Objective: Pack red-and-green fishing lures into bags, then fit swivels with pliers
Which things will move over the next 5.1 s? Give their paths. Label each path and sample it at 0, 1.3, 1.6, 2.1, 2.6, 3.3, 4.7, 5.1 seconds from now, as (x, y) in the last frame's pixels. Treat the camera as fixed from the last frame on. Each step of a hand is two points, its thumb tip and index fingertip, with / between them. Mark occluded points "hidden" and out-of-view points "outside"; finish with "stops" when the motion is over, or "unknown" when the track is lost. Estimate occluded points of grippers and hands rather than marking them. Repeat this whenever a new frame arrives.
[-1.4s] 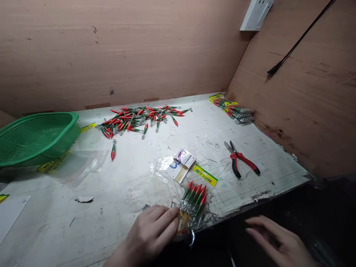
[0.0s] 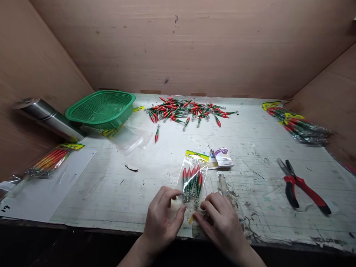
clear bag of lures with yellow header: (193, 180) (196, 173) (196, 170) (196, 170) (188, 160) (187, 154) stops
left hand: (182, 205)/(184, 195) (180, 182)/(185, 187) (184, 178)/(185, 185) (186, 187)/(193, 184) (185, 176)/(195, 162) (183, 170)/(191, 157) (185, 164)/(190, 164) (186, 167)/(192, 166)
right hand: (199, 207)/(203, 213) (197, 198)/(189, 196) (195, 186)/(191, 188) (201, 189)/(198, 192) (205, 171)/(200, 177) (192, 170)/(189, 174) (193, 171)/(191, 177) (194, 167)/(194, 170)

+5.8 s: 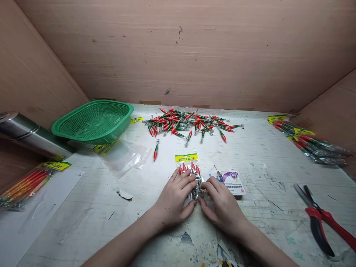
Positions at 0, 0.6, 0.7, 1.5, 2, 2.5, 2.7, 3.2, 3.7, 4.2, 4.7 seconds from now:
clear bag of lures with yellow header: (190, 177) (190, 176) (189, 175) (188, 173) (189, 173) (189, 169) (189, 169) stops
left hand: (193, 200)/(201, 184) (193, 199)/(199, 180) (194, 198)/(199, 176) (193, 194)/(195, 191) (188, 190)/(190, 174) (185, 186)/(188, 167) (184, 186)/(189, 167) (184, 181)/(190, 167) (182, 180)/(189, 162) (183, 182)/(191, 164) (188, 182)/(192, 165)
right hand: (204, 195)/(200, 191) (200, 190)/(197, 186) (200, 190)/(197, 186) (200, 190)/(197, 184) (196, 187)/(197, 183) (199, 182)/(197, 180) (199, 181)/(197, 180) (197, 186)/(198, 181) (195, 184)/(197, 181) (194, 179)/(198, 178) (199, 179)/(198, 179)

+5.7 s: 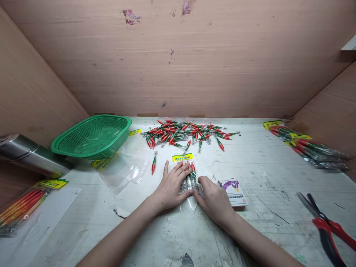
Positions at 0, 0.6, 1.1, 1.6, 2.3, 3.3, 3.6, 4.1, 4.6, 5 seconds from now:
clear bag of lures with yellow header: (187, 176) (187, 175) (186, 173) (189, 190) (189, 191) (188, 191) (189, 190) (194, 188) (188, 199) (184, 188)
left hand: (191, 192)/(193, 171) (192, 191)/(194, 174) (178, 194)/(186, 195) (183, 181)/(186, 186) (184, 186)/(188, 187) (188, 187)/(189, 185) (189, 182)/(186, 186) (191, 172)/(182, 179) (192, 175)/(187, 182) (186, 167)/(184, 171)
right hand: (197, 186)/(197, 187) (196, 187)/(197, 195) (197, 186)/(196, 194) (206, 213)/(203, 191) (200, 185)/(203, 194) (197, 182)/(194, 187) (199, 175)/(198, 182) (198, 161)/(199, 168) (202, 167)/(200, 173) (197, 160)/(196, 162)

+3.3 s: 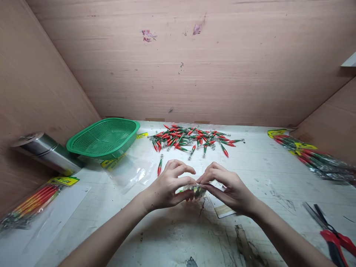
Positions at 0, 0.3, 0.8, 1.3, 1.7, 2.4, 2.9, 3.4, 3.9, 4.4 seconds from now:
clear bag of lures with yellow header: (195, 193) (198, 191) (210, 188) (205, 197) (199, 188) (196, 191) (194, 162) (192, 195) stops
left hand: (195, 189)/(196, 188) (196, 184)/(194, 188) (200, 174)/(192, 179) (202, 176)/(196, 182) (196, 168)/(193, 172) (190, 165)/(187, 168) (184, 175)/(186, 181) (186, 227)/(187, 233) (180, 218)/(185, 222) (180, 218)/(185, 228)
right hand: (204, 184)/(201, 189) (206, 178)/(205, 184) (206, 164)/(208, 171) (211, 169)/(209, 175) (206, 163)/(204, 165) (208, 158)/(210, 164) (213, 176)/(207, 182) (208, 231)/(202, 229) (210, 236)/(201, 231) (214, 226)/(207, 231)

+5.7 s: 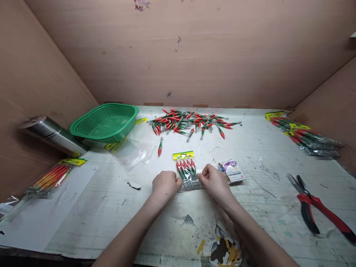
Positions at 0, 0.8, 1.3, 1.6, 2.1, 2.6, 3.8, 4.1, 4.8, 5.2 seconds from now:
clear bag of lures with yellow header: (187, 171) (271, 132) (296, 124) stops
small white and purple box with card: (231, 172) (231, 172) (231, 172) (234, 172) (133, 160) (129, 163) stops
red and green fishing lure: (221, 132) (221, 132) (221, 132) (221, 132) (221, 131) (224, 136) (199, 155) (200, 155) (181, 147) (181, 147)
red and green fishing lure: hidden hidden hidden (181, 131) (181, 131) (180, 126) (191, 153) (192, 154) (177, 152) (171, 151)
right hand: (198, 172)/(201, 177) (290, 129)/(291, 129) (289, 133)/(293, 128) (233, 140)/(234, 135) (219, 133)/(221, 130) (221, 138)/(224, 145) (202, 164)/(195, 168) (201, 164)/(195, 169) (189, 145)/(189, 147) (203, 127)/(203, 123)

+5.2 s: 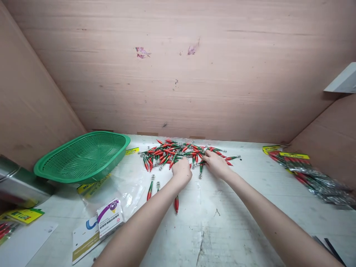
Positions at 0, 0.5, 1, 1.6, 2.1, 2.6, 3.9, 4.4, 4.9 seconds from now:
red and black pliers: (328, 248) (328, 248) (328, 248) (328, 248) (328, 248) (328, 248) outside outside outside
red and green fishing lure: (186, 165) (179, 172) (190, 215) (192, 221) (182, 230) hidden (186, 201) stops
red and green fishing lure: (205, 154) (210, 159) (205, 233) (203, 240) (203, 232) (212, 221) (217, 245) (216, 242) (216, 242)
left hand: (192, 165)/(188, 162) (186, 175)/(179, 173) (194, 226)/(190, 223) (194, 227)/(194, 233) (199, 233)/(191, 247) unknown
right hand: (201, 162)/(200, 157) (204, 161)/(205, 161) (204, 234)/(202, 235) (203, 242)/(199, 240) (205, 230)/(201, 228) (212, 220)/(207, 219) outside unknown

